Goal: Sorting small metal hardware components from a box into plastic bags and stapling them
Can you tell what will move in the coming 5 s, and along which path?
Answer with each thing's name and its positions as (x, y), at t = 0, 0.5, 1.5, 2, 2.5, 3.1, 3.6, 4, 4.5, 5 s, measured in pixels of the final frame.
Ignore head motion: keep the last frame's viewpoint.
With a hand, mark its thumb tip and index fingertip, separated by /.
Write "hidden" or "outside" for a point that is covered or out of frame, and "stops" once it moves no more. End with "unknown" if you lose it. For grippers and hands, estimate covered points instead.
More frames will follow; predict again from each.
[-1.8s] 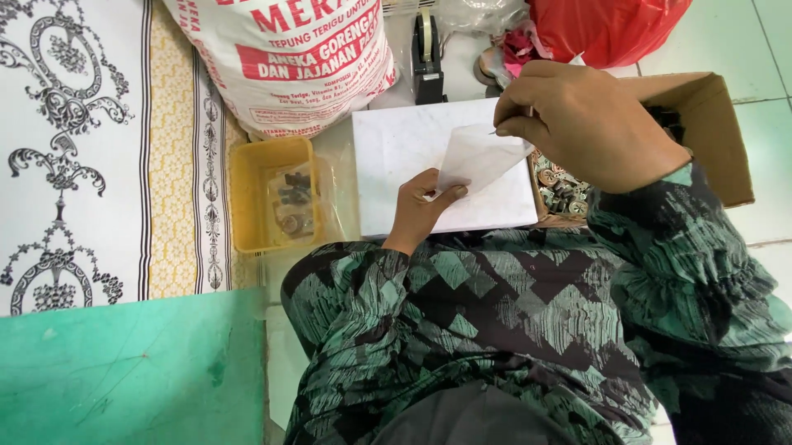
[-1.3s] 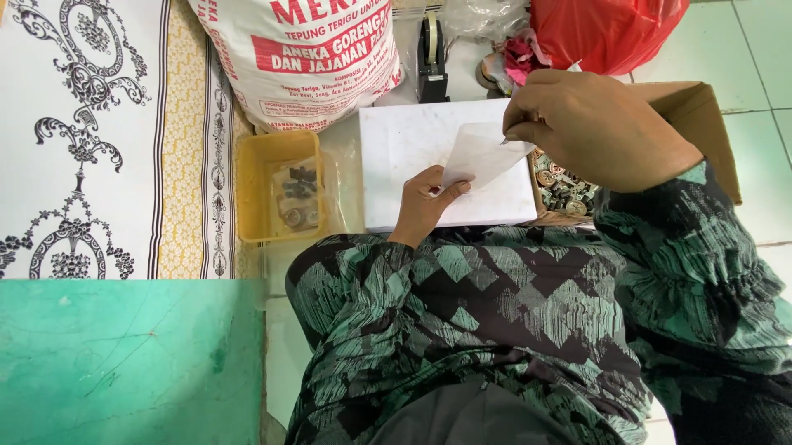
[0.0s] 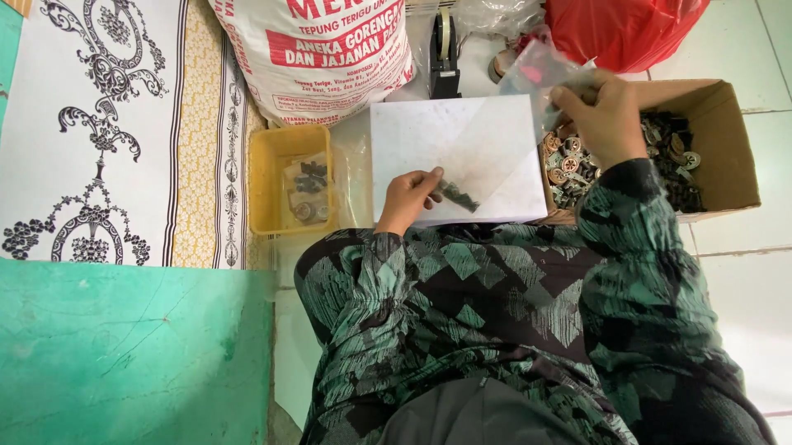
clear plastic bag of small metal parts: (495, 148) (491, 166) (487, 152) (487, 166) (467, 149) (468, 154) (471, 155) (463, 168) (465, 171) (465, 179)
left hand: (440, 171)/(445, 188) (447, 188)/(435, 174) (461, 209)/(458, 204) (466, 209)/(469, 193) (480, 206)/(484, 173) (484, 204)/(488, 174) (473, 182)/(471, 154) (441, 166)/(447, 153) stops
right hand: (556, 91)/(554, 91) (548, 144)/(566, 131) (466, 195)/(455, 160) (511, 133)/(521, 117) (468, 110)/(477, 79) (461, 112)/(483, 84) (475, 100)/(477, 99) (466, 164)/(465, 161) (482, 167)/(481, 164) (482, 161)/(485, 141)

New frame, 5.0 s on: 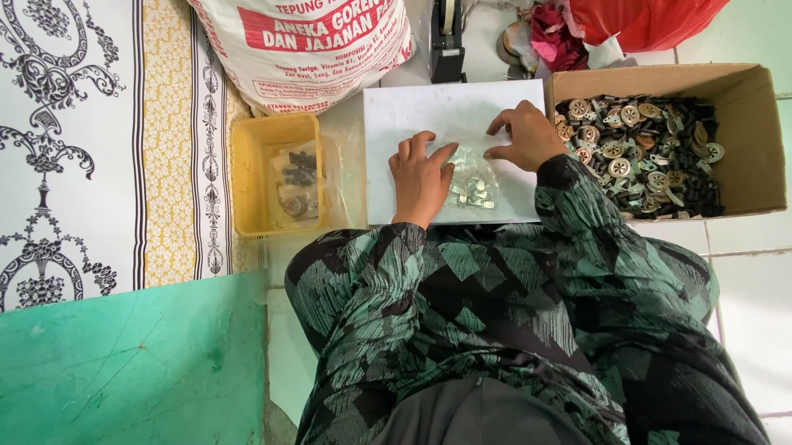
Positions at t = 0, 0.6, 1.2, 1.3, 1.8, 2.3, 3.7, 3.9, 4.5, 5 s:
clear plastic bag of small metal parts: (470, 176) (471, 173) (469, 174) (469, 176) (470, 177) (472, 177) (471, 165) (470, 159) (464, 147) (457, 146)
left hand: (448, 166)/(453, 150) (451, 163)/(452, 147) (450, 142)/(453, 135) (447, 144)/(451, 139) (456, 150)/(455, 146) (457, 152)/(459, 148) (459, 181)/(466, 154) (465, 179)/(466, 151) (448, 168)/(457, 148) (448, 162)/(454, 150)
right hand: (489, 156)/(493, 133) (495, 144)/(494, 129) (497, 142)/(489, 140) (499, 142)/(488, 143) (487, 155)/(490, 137) (496, 155)/(498, 146) (482, 138)/(485, 133) (479, 134)/(482, 129) (460, 38)/(462, 41) (447, 39)/(450, 46)

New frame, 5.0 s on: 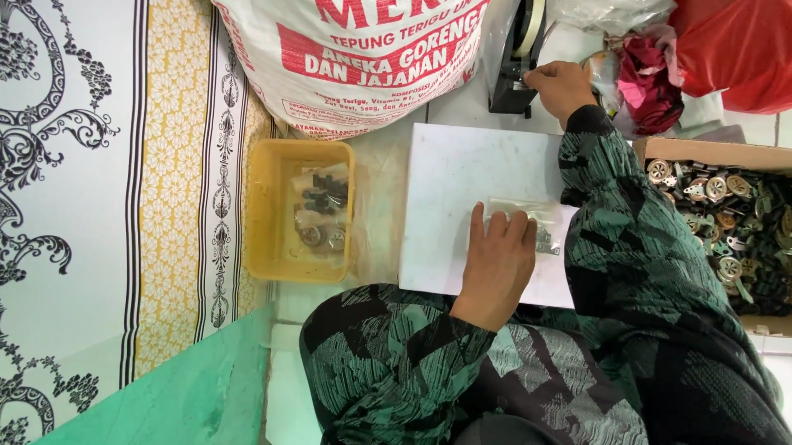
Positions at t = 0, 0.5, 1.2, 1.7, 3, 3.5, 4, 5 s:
clear plastic bag of small metal parts: (528, 225) (529, 227) (527, 223) (525, 224) (533, 233) (535, 235) (533, 234) (537, 239)
piece of clear tape: hidden hidden hidden (519, 103) (566, 198) (545, 234) (541, 227) (552, 254)
left hand: (514, 242)/(525, 229) (511, 244)/(524, 229) (511, 241)/(523, 228) (514, 239)/(526, 222) (520, 262)/(533, 225) stops
right hand: (527, 73)/(527, 79) (537, 68)/(537, 81) (521, 95)/(534, 94) (518, 100)/(527, 110) (572, 197)/(570, 192) (558, 238)/(554, 233) (550, 233)/(552, 226) (562, 256)/(557, 256)

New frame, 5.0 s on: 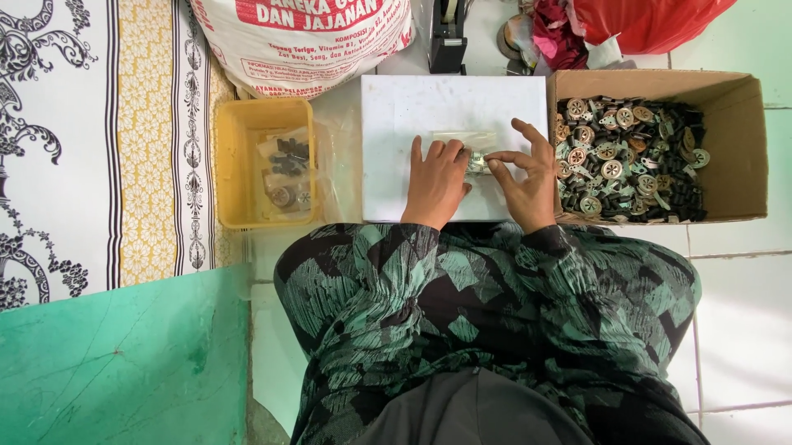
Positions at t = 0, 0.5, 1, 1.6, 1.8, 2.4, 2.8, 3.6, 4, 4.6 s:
left hand: (465, 185)/(466, 153) (465, 184)/(465, 155) (465, 183)/(465, 157) (469, 153)/(464, 153) (468, 153)/(465, 154) (469, 152)/(464, 155) (470, 148)/(464, 151) (468, 151)/(467, 149) (467, 155)/(477, 125) (470, 154)/(476, 149)
right hand: (492, 159)/(487, 159) (479, 157)/(479, 154) (476, 160)/(476, 157) (479, 166)/(476, 156) (479, 169)/(478, 151) (479, 171)/(480, 162) (478, 171)/(481, 161) (483, 150)/(489, 152) (498, 146)/(500, 147) (491, 158)/(490, 159)

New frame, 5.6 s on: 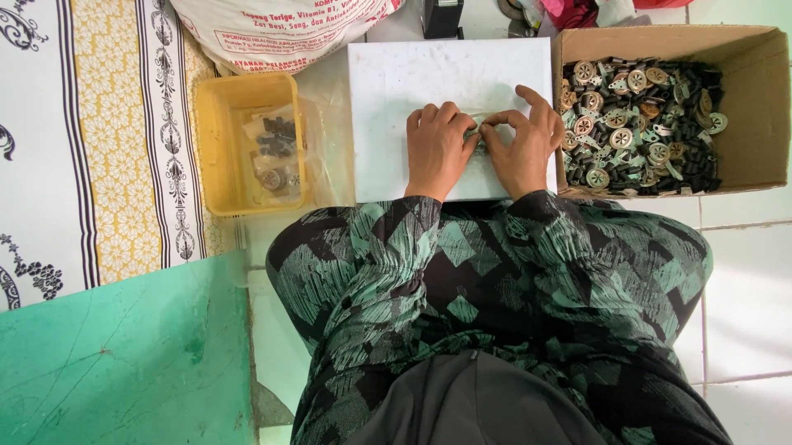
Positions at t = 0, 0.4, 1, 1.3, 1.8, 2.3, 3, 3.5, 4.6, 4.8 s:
clear plastic bag of small metal parts: (478, 135) (479, 134) (480, 136) (474, 132) (463, 158) (467, 189) (258, 213) (212, 167) (248, 142) (254, 150)
left hand: (476, 135)/(467, 129) (475, 137)/(468, 129) (471, 143)/(470, 139) (469, 148)/(473, 138) (455, 155)/(452, 144) (455, 176)/(460, 163) (290, 215)/(269, 180) (225, 177)/(200, 139) (253, 158)/(264, 167) (253, 161)/(261, 131)
right hand: (485, 129)/(491, 128) (483, 129)/(494, 123) (481, 119)/(494, 105) (483, 120)/(497, 117) (468, 175)/(473, 175) (494, 180)/(490, 173) (290, 183)/(291, 168) (251, 156)/(237, 125) (281, 137)/(283, 147) (281, 139)/(294, 152)

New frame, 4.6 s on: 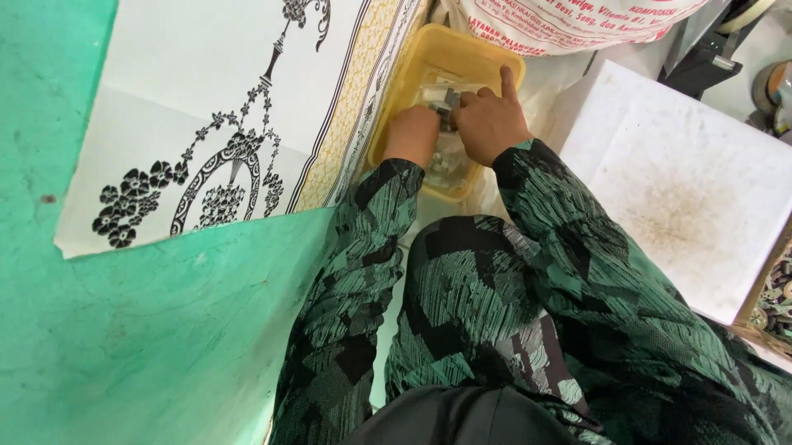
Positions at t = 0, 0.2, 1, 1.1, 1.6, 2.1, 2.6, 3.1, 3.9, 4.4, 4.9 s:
clear plastic bag of small metal parts: (445, 117) (448, 129) hidden hidden hidden hidden hidden hidden (446, 169) stops
round metal pulley wheel: hidden hidden hidden hidden hidden (785, 236) outside outside (644, 188) (633, 178) (637, 178)
round metal pulley wheel: hidden hidden hidden hidden hidden hidden outside outside (651, 215) (637, 201) (634, 196)
left hand: (422, 127)/(425, 140) (422, 130)/(445, 105) (572, 198)/(569, 209) (650, 224)/(631, 240) outside (743, 255)/(758, 250) outside outside (639, 185)/(651, 175) (617, 178)/(626, 166) (619, 188)/(631, 169)
right hand: (478, 127)/(470, 136) (475, 128)/(480, 148) (613, 281)/(620, 284) (662, 299)/(674, 302) outside outside outside outside (653, 222)/(667, 210) (639, 211)/(651, 196) (633, 207)/(652, 191)

